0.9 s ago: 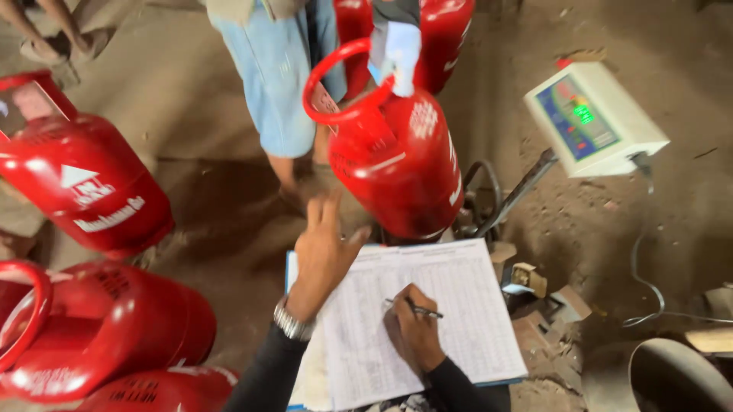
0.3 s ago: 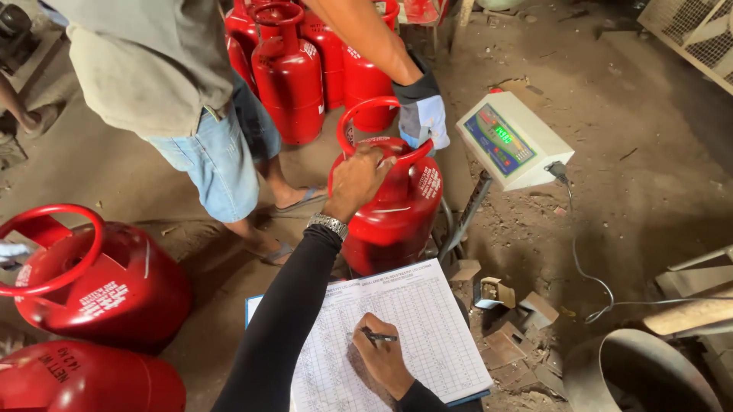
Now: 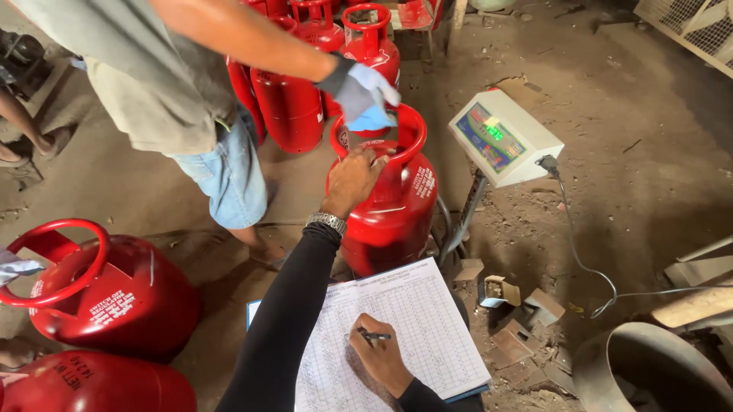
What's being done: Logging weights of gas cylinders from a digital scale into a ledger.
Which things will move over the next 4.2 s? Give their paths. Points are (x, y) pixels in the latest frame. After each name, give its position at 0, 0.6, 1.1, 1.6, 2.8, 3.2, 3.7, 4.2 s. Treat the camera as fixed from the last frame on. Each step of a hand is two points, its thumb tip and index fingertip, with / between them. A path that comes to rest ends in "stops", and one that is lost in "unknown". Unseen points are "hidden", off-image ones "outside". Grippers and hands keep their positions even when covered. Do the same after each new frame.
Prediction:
black pen: (373, 335) (397, 328) (361, 326) (356, 308) (389, 355) (365, 363) (513, 337) (431, 291)
open ledger with blue cover: (366, 347) (366, 347) (366, 347) (366, 347) (366, 347) (356, 336) (345, 343) (343, 342)
left hand: (386, 159)/(374, 162) (340, 218)/(346, 218) (365, 305)/(379, 305) (369, 303)/(373, 312) (329, 342)/(332, 334) (295, 349)/(286, 335) (317, 335)/(309, 313) (390, 331)/(385, 305)
right hand: (352, 335)/(356, 344) (381, 317)/(381, 316) (376, 332)/(375, 317) (419, 197)/(421, 194) (377, 352)/(385, 344) (346, 392)/(356, 360) (483, 320)/(493, 309) (417, 286)/(418, 285)

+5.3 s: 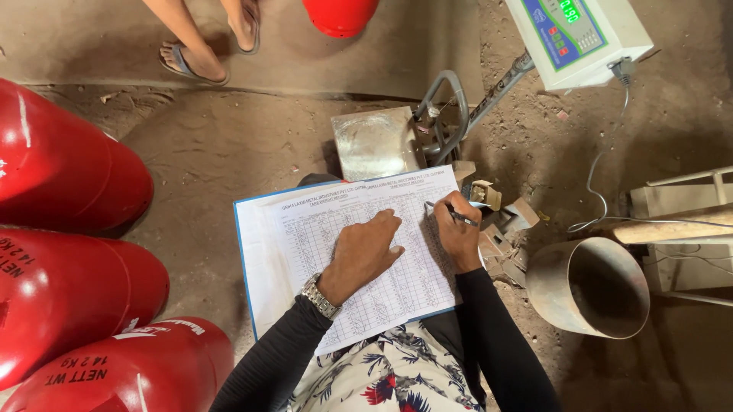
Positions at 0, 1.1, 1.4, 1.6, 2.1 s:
black pen: (452, 213) (455, 214) (464, 216) (454, 217) (408, 255)
left hand: (403, 252)/(395, 227) (402, 253)/(396, 224) (405, 251)/(400, 224) (402, 240)/(392, 216) (390, 217)/(400, 219)
right hand: (441, 203)/(440, 209) (441, 207)/(440, 213) (452, 204)/(449, 213) (442, 204)/(441, 209) (398, 247)/(400, 221)

